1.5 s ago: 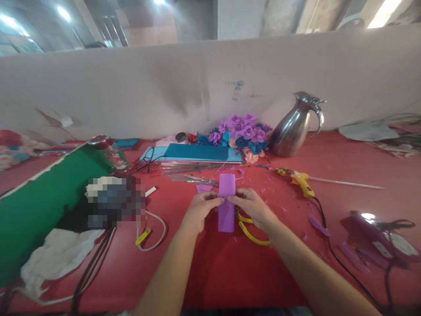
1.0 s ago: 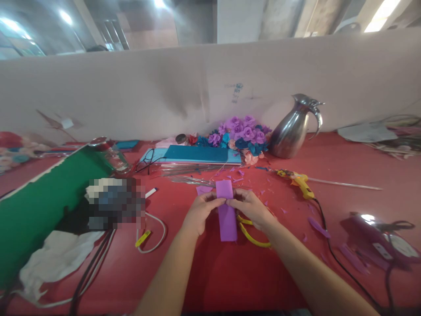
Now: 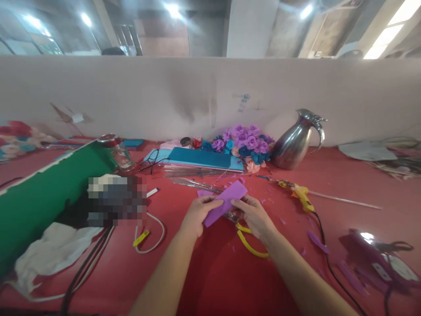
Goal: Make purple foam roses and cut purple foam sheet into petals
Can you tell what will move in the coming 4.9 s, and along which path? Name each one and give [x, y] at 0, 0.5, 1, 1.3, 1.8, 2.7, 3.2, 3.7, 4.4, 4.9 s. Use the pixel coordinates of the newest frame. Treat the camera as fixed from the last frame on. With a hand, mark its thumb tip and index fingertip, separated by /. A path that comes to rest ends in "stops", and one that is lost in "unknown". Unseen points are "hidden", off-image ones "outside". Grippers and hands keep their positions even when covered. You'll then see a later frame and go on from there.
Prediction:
folded purple foam strip: [225, 203] [225, 209] [221, 194] [224, 206] [226, 214] [229, 200] [228, 211] [217, 200] [208, 199] [211, 201]
yellow and red handled scissors: [247, 235] [247, 235] [247, 235] [247, 235] [247, 235] [247, 235] [247, 235] [254, 228] [262, 220] [247, 219]
left hand: [225, 202]/[222, 201] [226, 207]/[223, 205] [216, 192]/[211, 189] [224, 199]/[224, 197] [228, 204]/[227, 200] [225, 207]/[220, 199] [227, 207]/[227, 207] [217, 197]/[217, 194] [210, 195]/[209, 195] [214, 199]/[214, 197]
right hand: [231, 199]/[229, 199] [230, 203]/[230, 205] [233, 198]/[233, 197] [226, 203]/[228, 206] [228, 204]/[232, 208] [237, 199]/[237, 195] [233, 202]/[233, 200] unknown

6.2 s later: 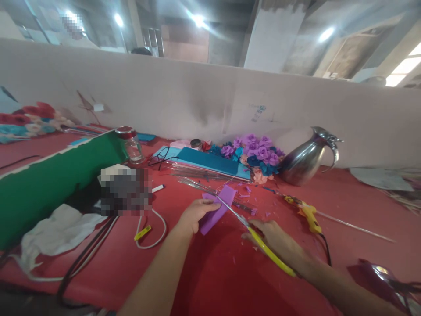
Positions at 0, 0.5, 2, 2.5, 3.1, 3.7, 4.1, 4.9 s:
folded purple foam strip: [218, 209] [209, 209] [221, 204] [214, 198] [220, 201] stops
yellow and red handled scissors: [253, 229] [258, 236] [257, 237] [265, 231] [255, 233] [253, 230] stops
left hand: [223, 206]/[219, 205] [215, 202]/[215, 197] [223, 207]/[220, 204] [214, 199]/[212, 198] [219, 203]/[217, 202] stops
right hand: [246, 235]/[249, 239] [254, 239]/[256, 236] [263, 243]/[258, 229] [265, 240]/[258, 226] [252, 253]/[245, 228] [251, 244]/[243, 227] [248, 241]/[241, 229] [252, 243]/[244, 222]

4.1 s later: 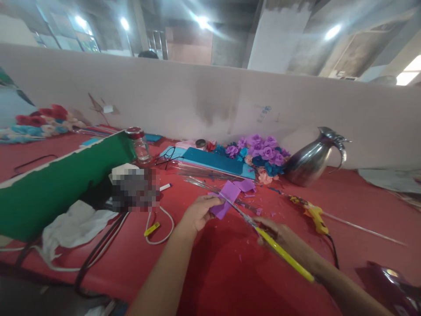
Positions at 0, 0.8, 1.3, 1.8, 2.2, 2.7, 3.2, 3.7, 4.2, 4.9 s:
folded purple foam strip: [225, 200] [226, 200] [227, 201] [226, 202] [214, 203] [214, 199] [213, 198] [206, 178] stops
yellow and red handled scissors: [259, 229] [261, 228] [262, 229] [259, 231] [264, 233] [269, 238] stops
folded purple foam piece: [246, 185] [246, 185] [246, 185] [246, 185] [246, 185] [246, 185] [246, 185] [246, 185] [243, 183] [244, 193]
folded purple foam piece: hidden hidden hidden hidden [235, 194] [235, 194] [235, 196] [234, 194] [187, 179] [185, 181]
left hand: [225, 201]/[223, 200] [226, 202]/[223, 201] [225, 202]/[224, 201] [227, 203]/[224, 202] [220, 198]/[218, 197] [215, 198]/[212, 190] [212, 197]/[211, 192] [237, 198]/[238, 192] [185, 178]/[184, 172] [242, 196]/[241, 193]
right hand: [255, 239]/[247, 227] [258, 240]/[250, 220] [255, 239]/[248, 227] [251, 242]/[252, 241] [261, 241]/[255, 232] [261, 218]/[255, 215] [237, 197]/[237, 193] [235, 200]/[233, 196] [239, 189]/[240, 185] [248, 196]/[247, 197]

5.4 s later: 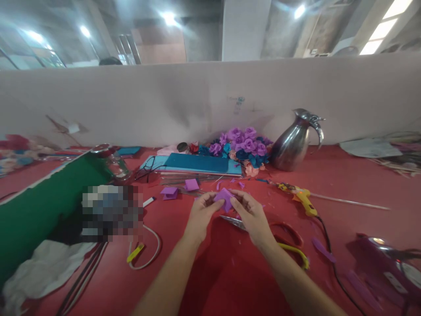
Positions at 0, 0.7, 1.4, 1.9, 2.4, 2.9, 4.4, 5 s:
yellow and red handled scissors: [262, 233] [262, 233] [262, 233] [262, 233] [262, 235] [288, 229] [271, 235] [269, 222]
folded purple foam piece: [224, 199] [224, 202] [227, 198] [223, 201] [216, 204] [217, 207] [218, 214] [218, 209]
left hand: [226, 201]/[224, 196] [225, 203]/[224, 198] [227, 206]/[225, 197] [228, 205]/[227, 198] [219, 202]/[221, 198] [220, 206]/[222, 202] [225, 214]/[223, 217] [222, 206]/[223, 203]
right hand: [232, 199]/[229, 192] [230, 204]/[227, 198] [230, 203]/[228, 201] [228, 205]/[230, 203] [287, 252]/[263, 228] [281, 267]/[270, 217] [261, 249]/[261, 226] [263, 229]/[270, 223]

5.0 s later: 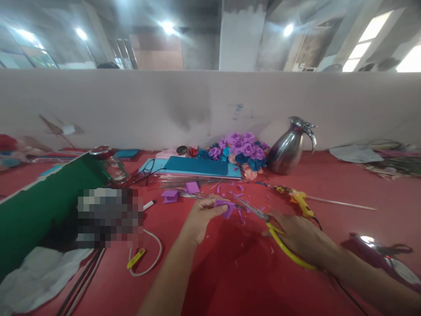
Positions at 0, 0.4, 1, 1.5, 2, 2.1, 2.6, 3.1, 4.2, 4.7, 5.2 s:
yellow and red handled scissors: [271, 223] [267, 221] [271, 223] [271, 223] [271, 223] [271, 223] [271, 223] [271, 223] [268, 217] [230, 217] [234, 215]
folded purple foam piece: [224, 209] [221, 203] [230, 205] [229, 204] [226, 206] [228, 207] [231, 204] [228, 204] [208, 196] stops
left hand: [228, 207]/[228, 203] [225, 201]/[222, 198] [230, 205]/[228, 203] [232, 206]/[231, 201] [226, 207]/[224, 203] [225, 208]/[223, 203] [237, 209]/[237, 201] [234, 208]/[233, 200] [207, 193]/[207, 194] [202, 193]/[203, 195] [209, 194]/[210, 193]
right hand: [266, 230]/[271, 224] [274, 226]/[266, 218] [234, 210]/[231, 208] [236, 206]/[232, 205] [237, 204]/[234, 201] [235, 211]/[231, 200] [235, 207]/[232, 205] [233, 209]/[232, 209] [275, 228]/[267, 212] [227, 234]/[230, 205] [231, 231]/[230, 204]

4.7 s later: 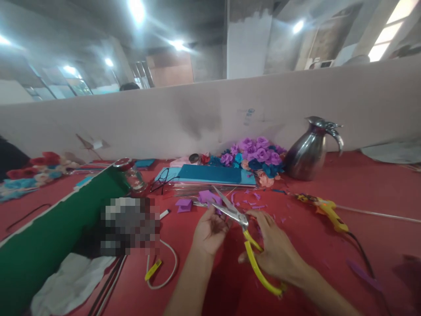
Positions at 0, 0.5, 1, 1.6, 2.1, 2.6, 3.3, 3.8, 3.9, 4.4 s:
yellow and red handled scissors: [247, 231] [251, 229] [254, 232] [255, 235] [259, 233] [259, 236] [260, 236] [265, 221] [262, 222] [266, 229]
folded purple foam piece: [218, 203] [221, 205] [221, 206] [220, 205] [226, 207] [225, 209] [230, 214] [230, 215] [229, 216] [237, 219]
left hand: [216, 202]/[217, 205] [224, 204]/[224, 203] [223, 203]/[221, 205] [224, 204]/[221, 204] [232, 210]/[229, 207] [232, 210]/[228, 208] [238, 216]/[236, 212] [234, 217]/[230, 215] [231, 219]/[228, 217] [243, 224]/[240, 220]
right hand: [245, 249]/[246, 216] [249, 245]/[246, 215] [252, 244]/[246, 217] [261, 245]/[247, 223] [252, 242]/[252, 220] [255, 243]/[250, 227] [255, 239]/[249, 222] [258, 224]/[259, 222] [259, 226]/[263, 222] [261, 231]/[256, 218]

